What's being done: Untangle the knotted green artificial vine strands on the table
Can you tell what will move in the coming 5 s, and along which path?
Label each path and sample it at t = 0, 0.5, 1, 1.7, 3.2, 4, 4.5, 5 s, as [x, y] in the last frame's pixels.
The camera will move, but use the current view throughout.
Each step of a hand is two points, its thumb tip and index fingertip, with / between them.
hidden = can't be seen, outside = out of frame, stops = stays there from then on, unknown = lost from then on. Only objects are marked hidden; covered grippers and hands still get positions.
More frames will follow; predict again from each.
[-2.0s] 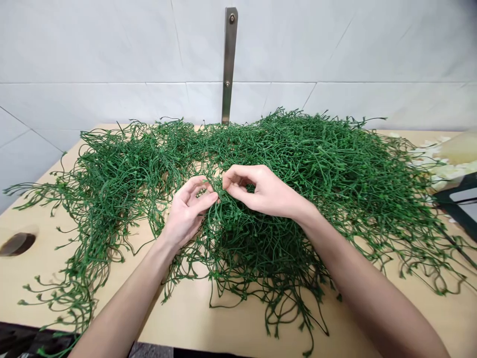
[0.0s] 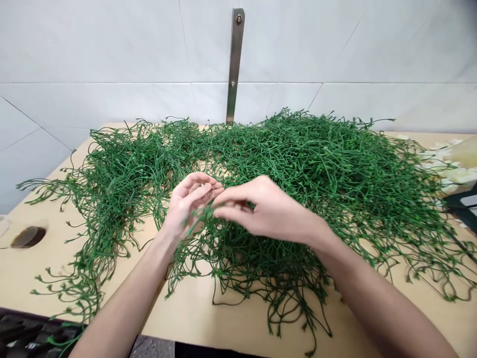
green artificial vine strand: [206, 212] [222, 186] [220, 190] [226, 199] [227, 205] [225, 203] [230, 190] [227, 195]
left hand: [212, 189]/[208, 181] [216, 190]/[210, 183] [218, 188]/[213, 187] [227, 194]/[219, 191] [229, 197]/[220, 198] [219, 186]/[212, 183] [226, 199]/[218, 191] [232, 205]/[224, 202]
right hand: [216, 215]/[215, 220] [228, 182]/[235, 188] [229, 193]/[237, 197] [236, 202]/[250, 194] [231, 205]/[235, 197] [237, 210]/[240, 213] [246, 189]/[239, 192] [236, 192]/[225, 191]

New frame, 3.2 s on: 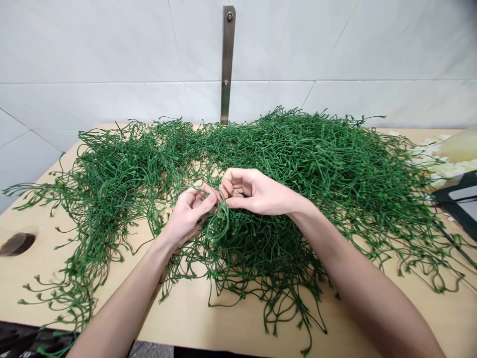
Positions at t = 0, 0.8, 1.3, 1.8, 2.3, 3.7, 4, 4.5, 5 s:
green artificial vine strand: [221, 206] [220, 204] [224, 190] [221, 196] [226, 204] [218, 204] [220, 198] [221, 196] [223, 203]
left hand: [222, 198]/[214, 200] [213, 187]/[206, 184] [220, 200]/[212, 192] [227, 206]/[218, 204] [229, 216]/[226, 211] [222, 206]/[211, 200] [222, 198]/[214, 194] [223, 198]/[215, 194] [225, 202]/[218, 201]
right hand: [226, 206]/[229, 198] [232, 211]/[234, 214] [240, 189]/[233, 193] [230, 193]/[219, 192] [233, 198]/[232, 206] [228, 195]/[225, 207] [226, 196]/[223, 198] [227, 194]/[224, 195] [227, 202]/[223, 199]

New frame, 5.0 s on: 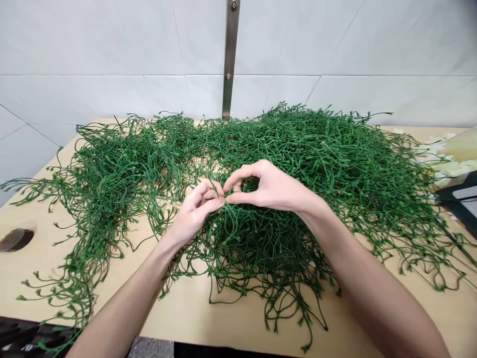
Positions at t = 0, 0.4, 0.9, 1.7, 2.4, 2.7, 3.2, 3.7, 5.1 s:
left hand: [227, 199]/[220, 198] [229, 204]/[218, 198] [223, 198]/[211, 198] [226, 200]/[212, 198] [223, 192]/[212, 193] [226, 192]/[211, 194] [220, 194]/[214, 185] [223, 193]/[203, 179] [229, 203]/[222, 204]
right hand: [229, 199]/[224, 196] [235, 190]/[227, 190] [227, 200]/[228, 200] [230, 198]/[227, 207] [237, 186]/[230, 191] [226, 208]/[226, 198] [234, 195]/[224, 188] [229, 204]/[225, 196] [233, 204]/[224, 188]

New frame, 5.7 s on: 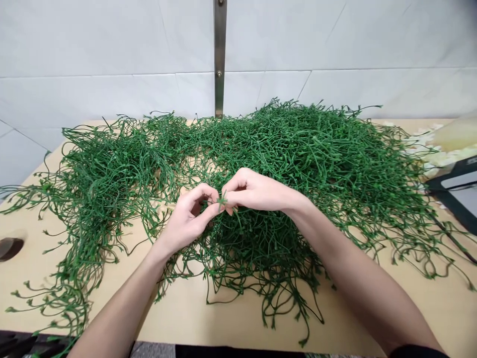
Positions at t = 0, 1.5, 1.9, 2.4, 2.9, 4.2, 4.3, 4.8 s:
green artificial vine strand: [222, 201] [212, 190] [212, 189] [208, 190] [208, 186] [198, 190] [200, 191] [213, 184]
left hand: [224, 203]/[219, 206] [210, 189]/[204, 194] [211, 189]/[207, 202] [214, 201]/[205, 204] [208, 190]/[192, 206] [214, 193]/[196, 187] [215, 195]/[196, 189] [216, 192]/[209, 203]
right hand: [227, 202]/[236, 215] [217, 189]/[219, 196] [217, 187]/[220, 194] [211, 189]/[212, 194] [214, 188]/[208, 183] [207, 195]/[206, 196] [209, 195]/[208, 202] [225, 180]/[216, 188]

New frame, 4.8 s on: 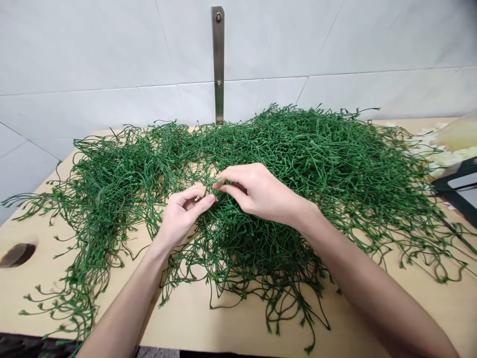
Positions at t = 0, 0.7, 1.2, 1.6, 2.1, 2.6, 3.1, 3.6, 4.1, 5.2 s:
green artificial vine strand: [213, 190] [210, 196] [213, 199] [214, 204] [214, 205] [214, 194] [211, 193] [214, 197] [223, 202] [203, 194]
left hand: [217, 198]/[210, 208] [212, 194]/[209, 216] [221, 198]/[213, 213] [218, 201]/[209, 215] [221, 202]/[208, 216] [206, 188]/[208, 189] [213, 196]/[209, 207] [228, 207]/[212, 205] [230, 217]/[220, 209] [205, 190]/[201, 192]
right hand: [225, 185]/[217, 194] [215, 194]/[219, 197] [218, 199]/[227, 209] [221, 203]/[232, 211] [224, 200]/[228, 210] [220, 180]/[221, 193] [215, 196]/[217, 208] [219, 199]/[221, 207] [224, 211]/[237, 218] [208, 198]/[213, 200]

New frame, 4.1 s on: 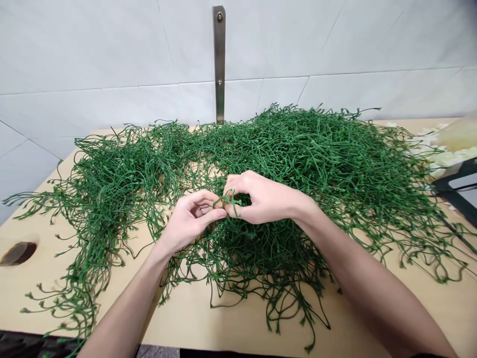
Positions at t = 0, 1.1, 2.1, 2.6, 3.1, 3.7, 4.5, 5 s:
green artificial vine strand: [224, 201] [205, 193] [192, 194] [168, 173] [181, 180] [190, 188] [189, 193] [194, 200]
left hand: [231, 216]/[221, 208] [207, 189]/[202, 191] [185, 182]/[183, 189] [134, 163]/[141, 173] [166, 171]/[163, 178] [197, 185]/[172, 197] [197, 182]/[181, 188] [209, 194]/[208, 184]
right hand: [225, 210]/[238, 217] [210, 197]/[214, 199] [223, 193]/[214, 198] [241, 168]/[236, 171] [253, 159]/[241, 141] [242, 169]/[234, 169] [233, 185]/[240, 185] [212, 198]/[217, 194]

